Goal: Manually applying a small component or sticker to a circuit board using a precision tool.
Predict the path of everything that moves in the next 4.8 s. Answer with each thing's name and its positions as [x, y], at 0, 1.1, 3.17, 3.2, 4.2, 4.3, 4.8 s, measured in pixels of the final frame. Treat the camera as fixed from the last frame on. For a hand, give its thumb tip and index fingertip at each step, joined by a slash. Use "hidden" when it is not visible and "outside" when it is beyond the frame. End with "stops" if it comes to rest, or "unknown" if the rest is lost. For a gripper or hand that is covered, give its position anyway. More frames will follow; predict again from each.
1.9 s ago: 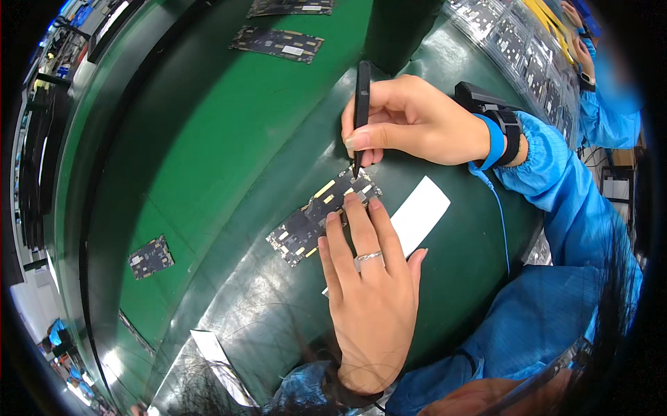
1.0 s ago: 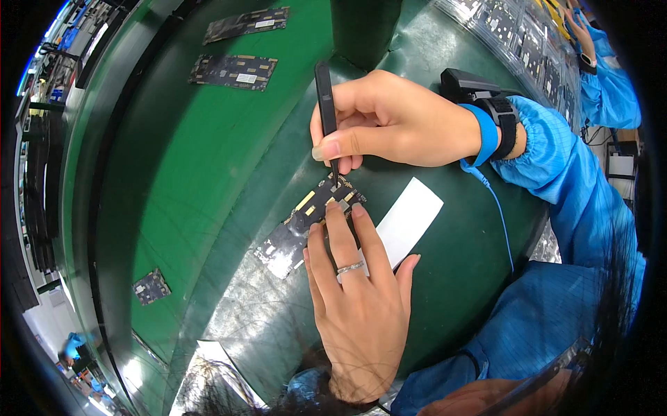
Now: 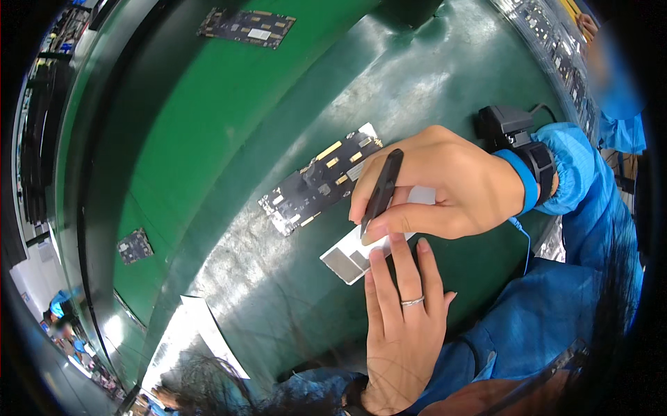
black tweezers: [381, 192] [338, 79] [465, 40] [465, 42] [486, 7] [490, 9] [506, 13]
white sticker backing sheet: [380, 239] [385, 181] [437, 179] [452, 186] stops
black circuit board: [321, 180] [318, 185] [381, 137] [381, 137] [399, 131] [420, 128] [96, 238]
black circuit board: [246, 28] [246, 28] [246, 28] [246, 28] [246, 28] [246, 28] [185, 102]
left hand: [445, 291]/[417, 246] [425, 238]/[373, 187] [487, 254]/[450, 197] [485, 243]/[447, 185] [487, 200]/[446, 131] [451, 187]/[408, 124] [179, 85]/[142, 132]
right hand: [380, 234]/[371, 215] [324, 122]/[326, 124] [456, 55]/[440, 58] [455, 58]/[439, 61] [480, 13]/[459, 19] [485, 9]/[468, 16] [503, 17]/[482, 20]

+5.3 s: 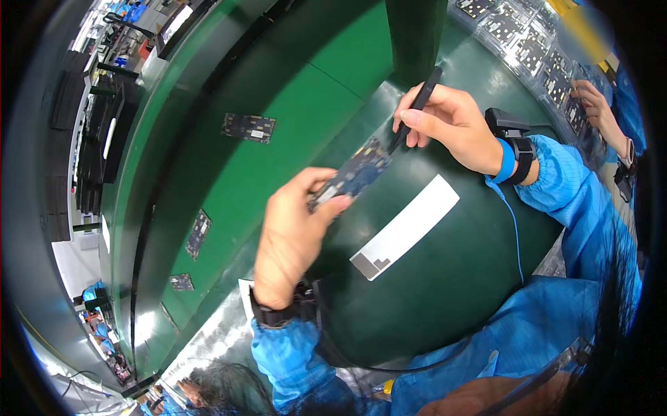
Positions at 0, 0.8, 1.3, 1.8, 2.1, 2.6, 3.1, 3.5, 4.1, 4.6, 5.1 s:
black tweezers: [417, 107] [400, 178] [362, 204] [349, 214] [343, 226] [324, 135] [341, 129] [348, 126] [350, 122] [361, 130] [362, 132]
white sticker backing sheet: [406, 229] [406, 229] [406, 229] [378, 241] [385, 246] [393, 225] [405, 219] stops
black circuit board: [352, 177] [347, 180] [363, 197] [363, 197] [363, 197] [363, 197] [346, 216] [343, 218] [340, 214] stops
left hand: [341, 198]/[329, 177] [341, 204]/[330, 171] [368, 273]/[343, 236] [369, 295]/[339, 256] [387, 303]/[365, 266] [389, 274]/[358, 232] [395, 247]/[357, 200] [397, 234]/[364, 191] [403, 231]/[365, 185] [413, 240]/[368, 195] [416, 240]/[373, 198]
right hand: [406, 118]/[398, 119] [397, 195]/[391, 193] [357, 227]/[356, 216] [342, 235]/[339, 224] [340, 248]/[337, 238] [318, 152]/[318, 153] [331, 149]/[336, 152] [337, 143]/[347, 147] [344, 142]/[347, 143] [357, 149]/[357, 150] [359, 149]/[358, 151]

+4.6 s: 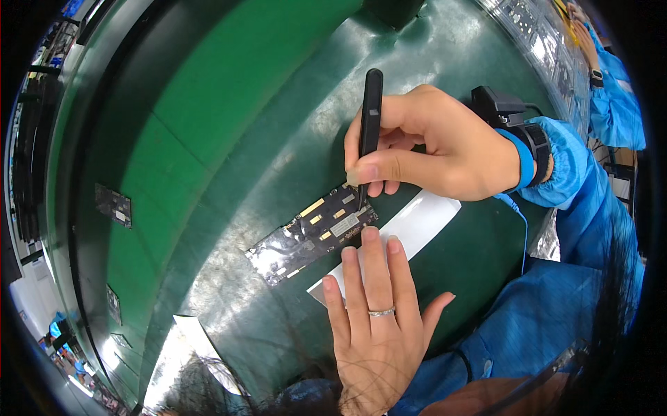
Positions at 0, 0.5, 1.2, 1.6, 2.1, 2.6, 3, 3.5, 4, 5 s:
black tweezers: [369, 133] [367, 134] [361, 271] [345, 293] [314, 231] [328, 190] [332, 182] [342, 176] [344, 165] [475, 174]
white sticker backing sheet: [400, 235] [399, 236] [375, 261] [370, 262] [387, 249] [379, 253] [393, 251] stops
black circuit board: [311, 234] [311, 234] [311, 234] [311, 234] [311, 234] [311, 234] [314, 241] [316, 245] [312, 252] [116, 252]
black circuit board: [113, 205] [113, 205] [113, 205] [113, 205] [113, 205] [113, 205] [113, 205] [113, 205] [113, 205] [105, 292]
left hand: [436, 283]/[373, 233] [437, 279]/[378, 234] [438, 337]/[407, 298] [424, 339]/[395, 304] [425, 347]/[401, 318] [404, 331]/[378, 323] [399, 303]/[367, 284] [404, 299]/[370, 274] [411, 291]/[350, 259] [110, 291]/[113, 301]
right hand: [365, 170]/[359, 169] [365, 168]/[360, 168] [356, 299]/[347, 284] [341, 324]/[336, 306] [301, 268]/[295, 253] [306, 226]/[303, 216] [314, 222]/[311, 211] [321, 220]/[316, 213] [321, 214]/[317, 207] [469, 197]/[421, 163]

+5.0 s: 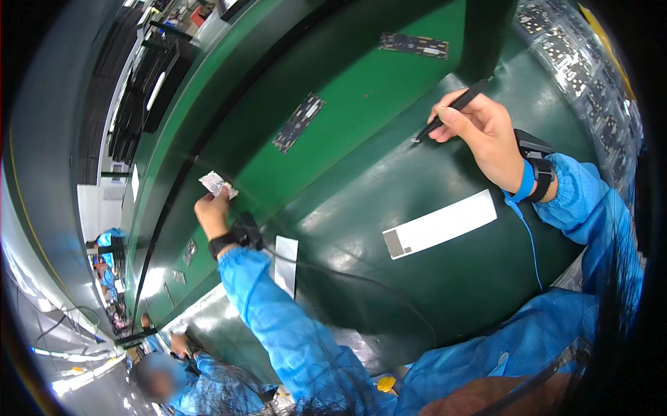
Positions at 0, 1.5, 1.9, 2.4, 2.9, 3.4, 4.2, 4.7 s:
black tweezers: [451, 110] [405, 121] [407, 122] [407, 118] [433, 151] [428, 187] [408, 122] [406, 123]
white sticker backing sheet: [441, 226] [441, 226] [441, 226] [441, 226] [437, 226] [444, 221] [454, 232] [461, 225]
black circuit board: [218, 186] [407, 164] [410, 161] [412, 156] [421, 163] stops
left hand: [224, 186]/[219, 196] [448, 222]/[422, 179] [449, 219]/[421, 173] [452, 215]/[422, 171] [465, 251]/[437, 208] [463, 268]/[447, 228] [460, 237]/[436, 202] [452, 220]/[426, 186]
right hand: [446, 112]/[437, 108] [399, 137]/[404, 140] [402, 138]/[408, 142] [403, 134]/[409, 138] [430, 171]/[422, 163] [425, 208]/[421, 197] [398, 138]/[399, 141] [397, 140]/[398, 142]

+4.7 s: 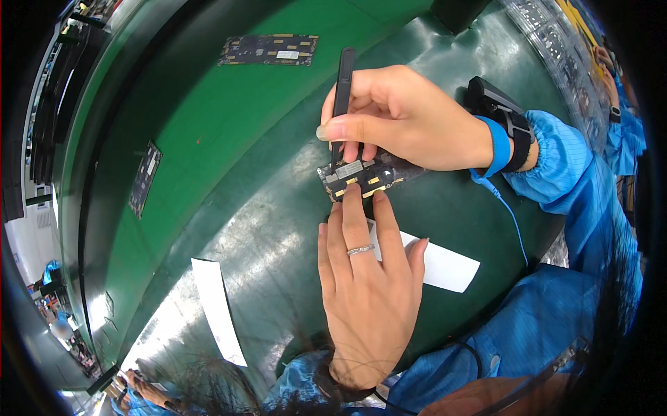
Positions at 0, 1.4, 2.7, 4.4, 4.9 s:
black tweezers: [341, 104] [374, 105] [366, 115] [469, 250] [404, 118]
white sticker backing sheet: [419, 257] [419, 257] [419, 257] [429, 236] [422, 181]
black circuit board: [372, 171] [377, 157] [373, 163] [389, 146] [360, 168]
left hand: [413, 243]/[374, 199] [444, 228]/[397, 183] [429, 231]/[378, 183] [410, 158]/[395, 129] [451, 255]/[430, 202]
right hand: [324, 133]/[328, 135] [360, 131]/[362, 130] [356, 138]/[355, 134] [488, 260]/[460, 269] [393, 161]/[374, 143]

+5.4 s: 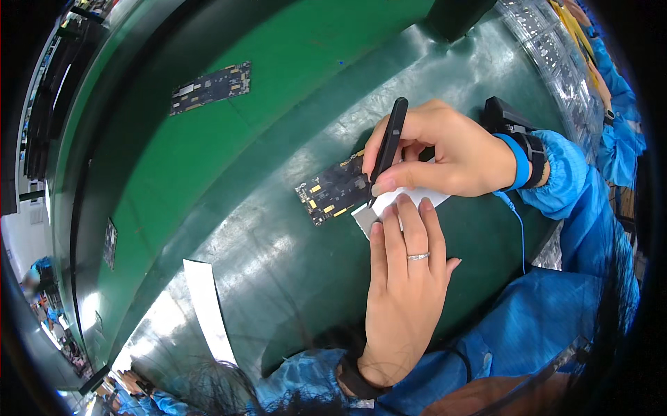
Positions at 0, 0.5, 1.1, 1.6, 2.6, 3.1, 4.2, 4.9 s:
black tweezers: [388, 149] [389, 149] [392, 143] [390, 146] [396, 95] [397, 101] [417, 152] [416, 147]
white sticker backing sheet: [412, 198] [411, 198] [411, 194] [410, 197] [437, 192] [443, 198] [421, 203] [421, 199]
black circuit board: [349, 183] [349, 183] [349, 183] [349, 183] [349, 183] [368, 190] [367, 184] [367, 184]
left hand: [446, 262]/[424, 206] [451, 263]/[425, 206] [449, 258]/[426, 199] [449, 260]/[426, 202] [453, 245]/[427, 195] [444, 237]/[416, 180] [465, 273]/[441, 224] [439, 246]/[441, 218]
right hand: [387, 187]/[376, 171] [388, 189]/[379, 173] [389, 184]/[379, 170] [387, 184]/[378, 168] [389, 137]/[381, 124] [390, 142]/[389, 130] [410, 190]/[399, 171] [409, 182]/[405, 168]

